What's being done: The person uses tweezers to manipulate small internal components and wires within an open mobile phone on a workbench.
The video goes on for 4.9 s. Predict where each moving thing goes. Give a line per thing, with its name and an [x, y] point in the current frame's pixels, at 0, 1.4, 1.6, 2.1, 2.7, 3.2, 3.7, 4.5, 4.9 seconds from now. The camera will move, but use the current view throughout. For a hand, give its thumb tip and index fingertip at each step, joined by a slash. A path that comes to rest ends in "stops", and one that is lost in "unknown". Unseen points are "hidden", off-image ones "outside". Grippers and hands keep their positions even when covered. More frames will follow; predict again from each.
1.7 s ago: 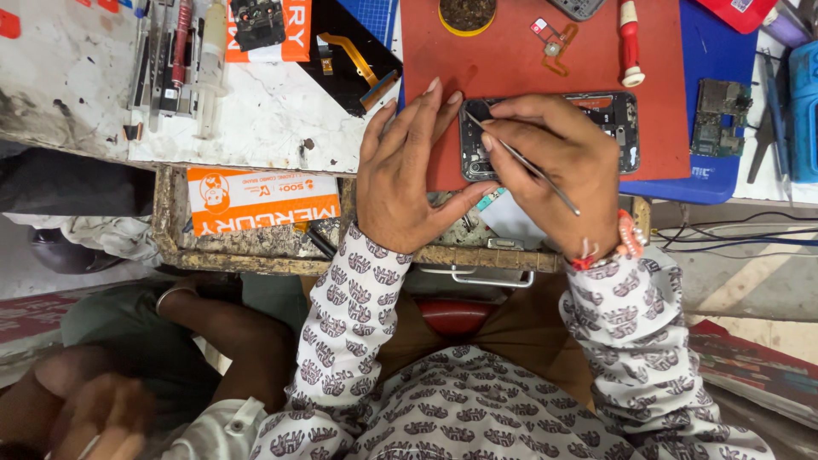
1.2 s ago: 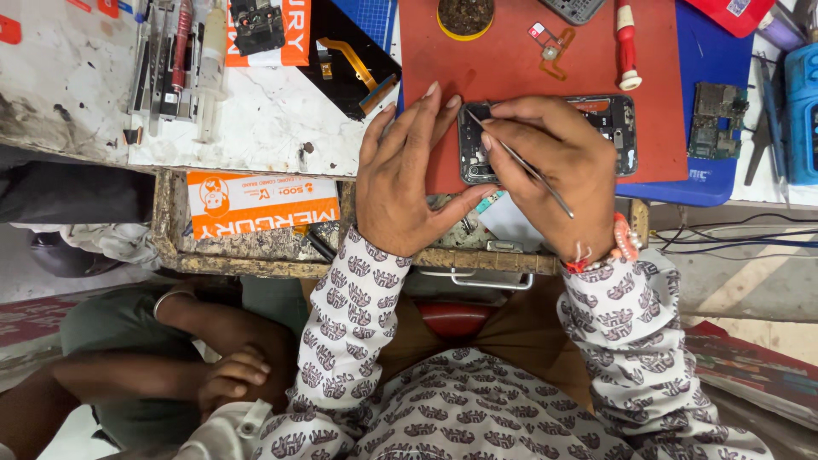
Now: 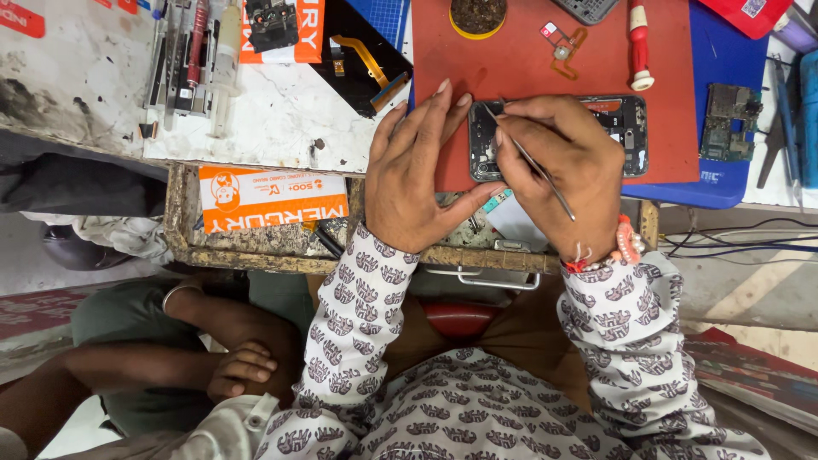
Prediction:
metal tweezers: [529, 161] [531, 162] [532, 159] [530, 163] [557, 155] stops
left hand: [501, 189]/[439, 82] [502, 189]/[442, 84] [503, 190]/[440, 82] [504, 189]/[441, 82] [482, 121]/[472, 83] [490, 100]/[489, 85] [489, 82]/[483, 73] [496, 109]/[490, 100] [498, 111]/[488, 103]
right hand: [503, 136]/[504, 121] [500, 139]/[501, 120] [502, 132]/[504, 117] [500, 137]/[503, 122] [531, 116]/[537, 117] [539, 115]/[544, 119] stops

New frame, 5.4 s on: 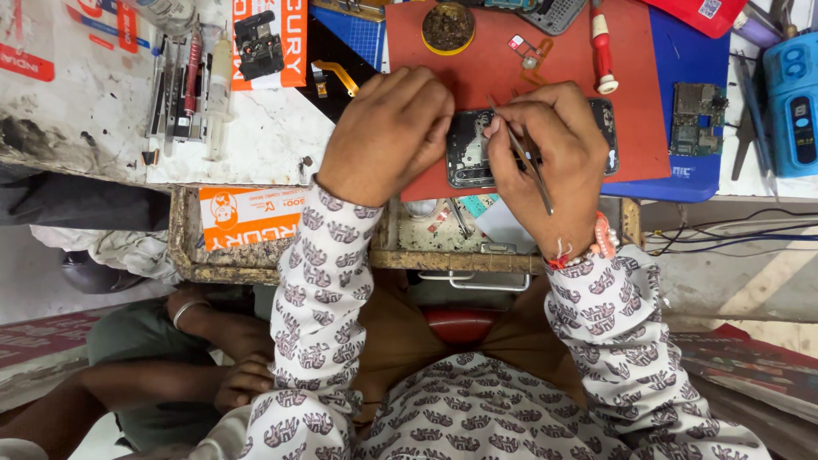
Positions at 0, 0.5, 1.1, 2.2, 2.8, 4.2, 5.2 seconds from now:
metal tweezers: [523, 155] [522, 155] [523, 157] [521, 157] [530, 207] [546, 185] [546, 175]
left hand: [445, 124]/[437, 111] [443, 110]/[434, 99] [469, 123]/[456, 112] [466, 201]/[422, 134] [468, 180]/[413, 113] [468, 183]/[445, 127] [468, 184]/[443, 126]
right hand: [499, 120]/[503, 118] [498, 120]/[501, 121] [499, 124]/[505, 119] [486, 128]/[487, 118] [488, 188]/[496, 173] [495, 181]/[517, 180] [501, 177]/[514, 174]

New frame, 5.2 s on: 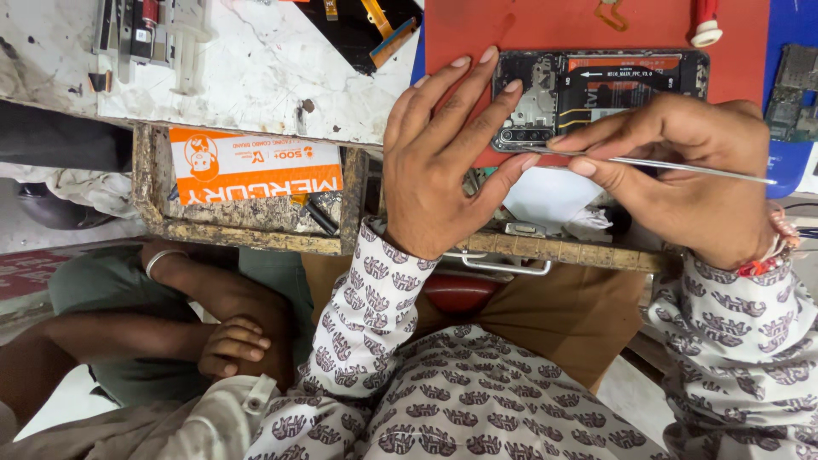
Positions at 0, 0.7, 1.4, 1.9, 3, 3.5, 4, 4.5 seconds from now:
metal tweezers: [648, 164] [641, 170] [638, 164] [643, 160] [653, 149] [642, 148] [642, 145] [646, 142]
right hand: [584, 159]/[603, 158] [581, 160]/[594, 163] [582, 158]/[598, 159] [585, 157]/[599, 159] [591, 152]/[606, 156] [580, 152]/[597, 153] [575, 154]/[586, 152] [582, 151]/[596, 149]

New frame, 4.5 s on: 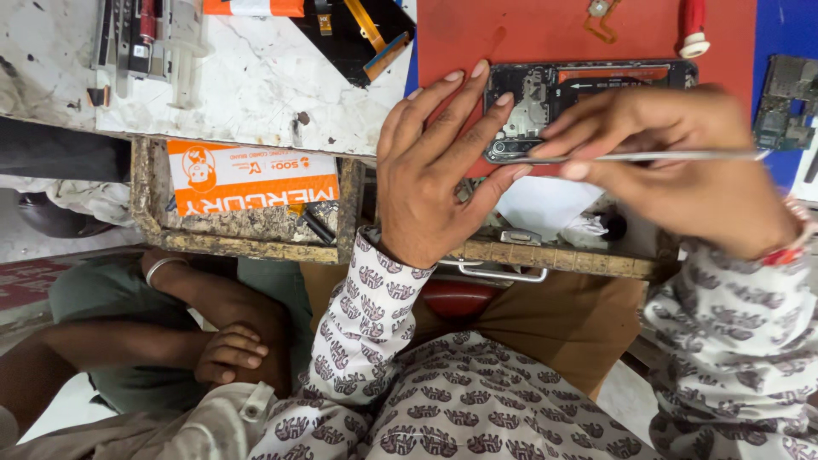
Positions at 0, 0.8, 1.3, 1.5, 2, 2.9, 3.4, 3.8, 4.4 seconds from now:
metal tweezers: [634, 157] [626, 159] [609, 171] [613, 178] [617, 174] [608, 185] [608, 181] [601, 189] [606, 211]
left hand: [522, 173]/[507, 97] [520, 172]/[506, 97] [517, 171]/[506, 96] [517, 171]/[505, 96] [518, 174]/[504, 97] [518, 178]/[504, 96] [515, 175]/[502, 98] [513, 172]/[502, 95] [512, 170]/[496, 126]
right hand: [572, 166]/[586, 164] [562, 166]/[573, 165] [549, 171]/[565, 170] [556, 177]/[579, 173] [557, 175]/[579, 173] [545, 176]/[566, 174] [544, 177]/[573, 173] [543, 176]/[557, 178] [550, 192]/[563, 192]

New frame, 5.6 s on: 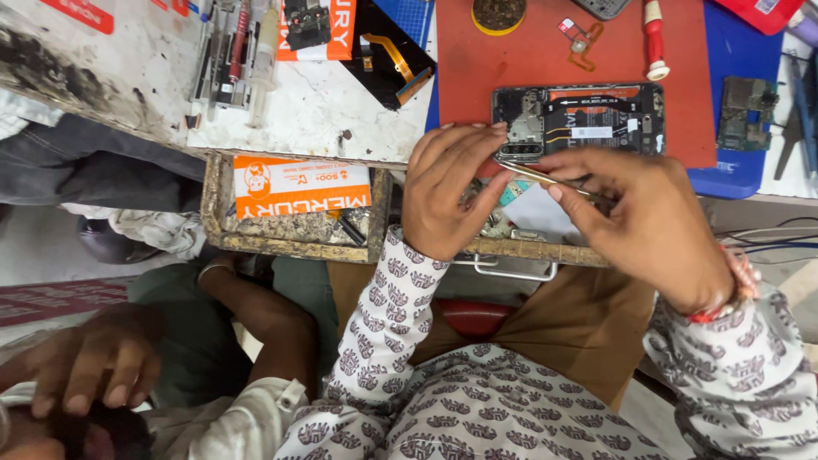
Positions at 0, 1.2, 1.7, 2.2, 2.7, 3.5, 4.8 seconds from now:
metal tweezers: [562, 185] [547, 189] [543, 181] [580, 188] [573, 195] [580, 452] [591, 103]
left hand: [506, 174]/[499, 134] [508, 174]/[496, 134] [507, 177]/[494, 135] [496, 168]/[492, 162] [489, 163]/[494, 148] [489, 142]/[478, 137] [506, 152]/[492, 149]
right hand: [554, 191]/[546, 168] [552, 208]/[532, 176] [554, 196]/[540, 175] [577, 190]/[579, 156] [578, 203]/[576, 173] [606, 422]/[599, 424] [589, 116]/[600, 92]

